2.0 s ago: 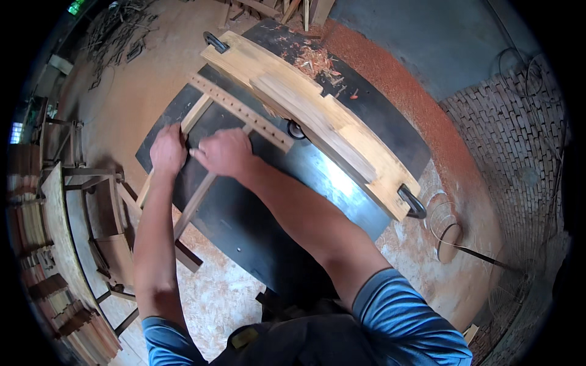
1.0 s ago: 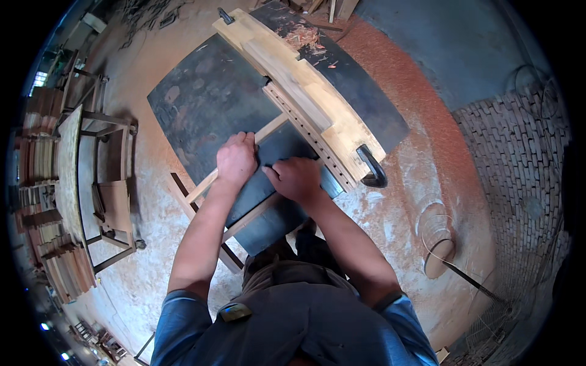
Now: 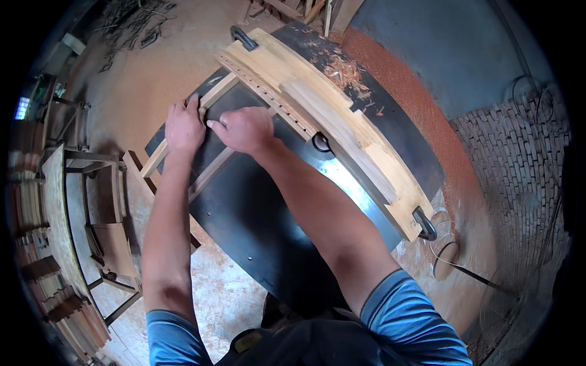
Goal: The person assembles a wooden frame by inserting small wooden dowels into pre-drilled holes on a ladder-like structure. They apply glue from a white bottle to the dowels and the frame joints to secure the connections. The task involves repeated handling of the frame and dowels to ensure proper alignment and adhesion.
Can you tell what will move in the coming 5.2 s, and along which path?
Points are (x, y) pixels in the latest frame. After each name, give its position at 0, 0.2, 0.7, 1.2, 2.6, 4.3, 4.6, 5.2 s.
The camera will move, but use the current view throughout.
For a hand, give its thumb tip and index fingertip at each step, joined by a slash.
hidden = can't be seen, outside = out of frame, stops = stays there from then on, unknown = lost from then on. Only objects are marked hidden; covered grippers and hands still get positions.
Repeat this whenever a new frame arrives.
ladder-like wooden frame: (209, 146) (217, 139) (217, 220) (287, 300) (311, 249) (266, 203) (259, 193) (245, 176)
left hand: (204, 110)/(199, 99) (230, 157)/(222, 147) (221, 268)/(208, 260) outside/(204, 344) (299, 218)/(295, 209) (249, 166)/(247, 159) (242, 156)/(238, 151) (227, 141)/(225, 136)
right hand: (219, 126)/(234, 130) (225, 129)/(238, 133) (215, 258)/(206, 234) (284, 326)/(275, 321) (325, 241)/(342, 243) (278, 191)/(294, 193) (267, 181)/(285, 182) (251, 165)/(266, 165)

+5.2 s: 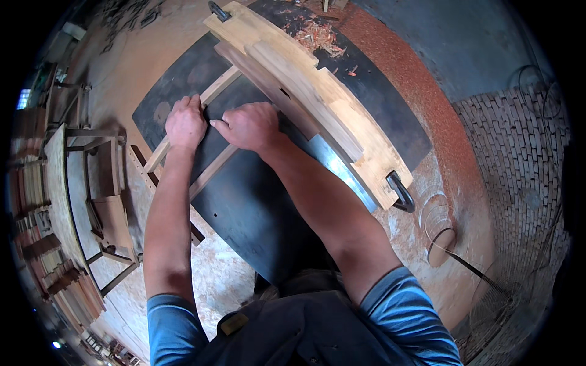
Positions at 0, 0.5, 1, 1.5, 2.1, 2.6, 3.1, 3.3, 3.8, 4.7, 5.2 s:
ladder-like wooden frame: (214, 137) (205, 127) (192, 116) (189, 112) (242, 169) (206, 124) (189, 98) (186, 101) (166, 133) (223, 326) (232, 342)
small wood chip: hidden hidden hidden hidden hidden hidden hidden hidden (346, 57) (190, 290) (189, 346)
left hand: (199, 106)/(198, 102) (191, 97)/(189, 94) (183, 88)/(180, 87) (180, 85)/(177, 85) (233, 143)/(230, 133) (189, 102)/(189, 92) (179, 78)/(176, 71) (206, 100)/(200, 85) (173, 138)/(167, 134) (216, 324)/(220, 325) (229, 339)/(232, 338)
right hand: (217, 126)/(233, 126) (207, 114)/(223, 115) (196, 101)/(211, 102) (193, 98)/(209, 100) (256, 165)/(274, 169) (208, 117)/(225, 120) (196, 72)/(208, 72) (333, 31)/(334, 33) (347, 65)/(348, 67) (188, 293)/(178, 283) (190, 349)/(184, 342)

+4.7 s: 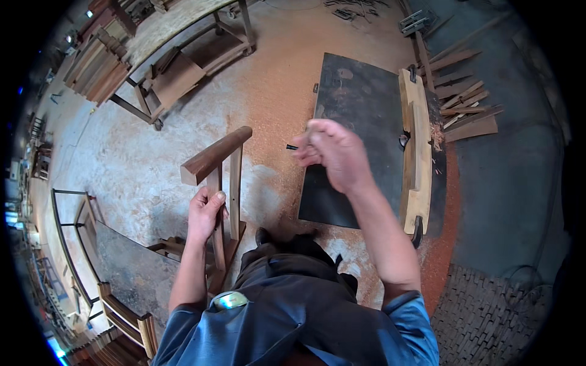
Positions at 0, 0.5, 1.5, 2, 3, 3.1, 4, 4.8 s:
ladder-like wooden frame: (223, 201) (195, 226) (207, 250) (209, 254) (212, 256) (212, 256) (214, 257) (201, 245)
small wood chip: (309, 135) (191, 173) (177, 220) (182, 229) (180, 231) (182, 230) (184, 230) (152, 214)
left hand: (222, 192)/(221, 199) (201, 219)/(200, 223) (211, 237)/(212, 238) (213, 240)/(214, 241) (216, 243)/(218, 247) (218, 244)/(219, 247) (218, 244)/(219, 249) (192, 238)/(199, 243)
right hand: (313, 133)/(305, 125) (192, 175)/(189, 167) (187, 219)/(179, 216) (188, 225)/(182, 227) (193, 229)/(179, 229) (194, 228)/(181, 229) (195, 230)/(184, 231) (161, 213)/(153, 214)

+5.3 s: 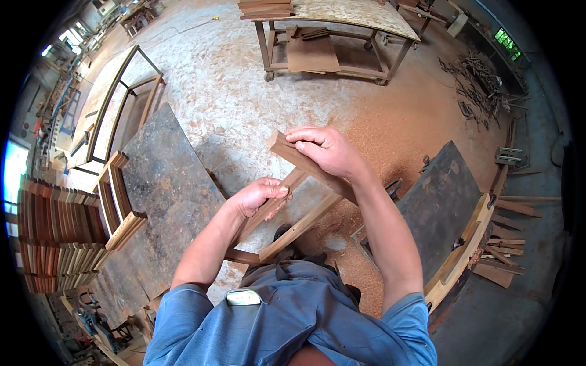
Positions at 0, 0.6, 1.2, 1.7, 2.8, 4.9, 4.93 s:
ladder-like wooden frame: (291, 203) (293, 197) (299, 210) (300, 213) (284, 220) (269, 218) (269, 217)
small wood chip: (287, 141) (289, 135) (304, 165) (306, 170) (268, 179) (225, 199) (225, 197)
left hand: (286, 189)/(288, 197) (290, 184)/(292, 193) (303, 206)/(295, 215) (304, 211)/(298, 220) (259, 178)/(284, 179) (220, 197)/(220, 194) (220, 194)/(220, 192)
right hand: (299, 145)/(288, 139) (294, 139)/(291, 135) (310, 174)/(303, 162) (312, 177)/(305, 167) (275, 185)/(267, 174) (286, 248)/(289, 224) (285, 247)/(288, 222)

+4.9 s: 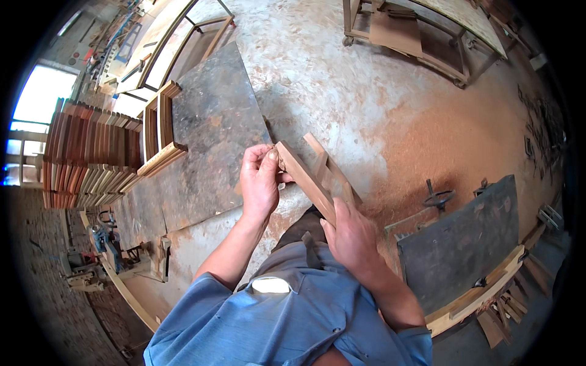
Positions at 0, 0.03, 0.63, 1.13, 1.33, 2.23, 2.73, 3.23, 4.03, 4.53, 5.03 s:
ladder-like wooden frame: (319, 188) (319, 187) (335, 143) (334, 129) (333, 124) (352, 65) (320, 23) outside outside outside outside
small wood chip: (277, 154) (277, 152) (321, 87) (326, 74) (327, 70) (345, 35) (337, 12) outside outside outside outside
left hand: (271, 150)/(272, 147) (273, 147)/(273, 145) (319, 83)/(318, 83) (325, 71)/(325, 73) (325, 67)/(325, 69) (344, 32)/(349, 36) (336, 14)/(328, 5) outside outside outside outside
right hand: (325, 225)/(337, 201) (325, 223)/(337, 199) (344, 162)/(355, 148) (342, 141)/(350, 137) (343, 137)/(349, 132) (365, 85)/(369, 81) (336, 49)/(338, 44) (301, 14)/(304, 10) outside outside outside

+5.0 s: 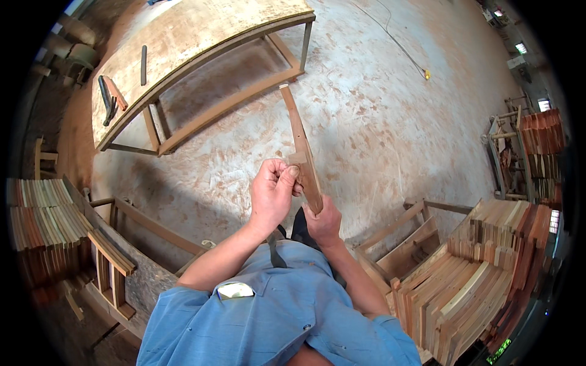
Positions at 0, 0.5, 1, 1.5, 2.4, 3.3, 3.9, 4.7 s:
ladder-like wooden frame: (305, 169) (341, 138) (361, 106) (367, 64) (408, 2) outside outside (477, 35)
small wood chip: (295, 168) (337, 131) (360, 94) hidden hidden hidden hidden hidden
left hand: (293, 168)/(288, 170) (336, 130)/(331, 135) (360, 92)/(355, 97) (369, 49)/(375, 53) outside outside outside (483, 39)/(479, 41)
right hand: (304, 206)/(317, 195) (337, 177)/(349, 166) (357, 145)/(369, 137) (364, 100)/(373, 98) (409, 44)/(410, 44) (421, 86)/(421, 90) (413, 28)/(412, 33) (447, 87)/(444, 89)

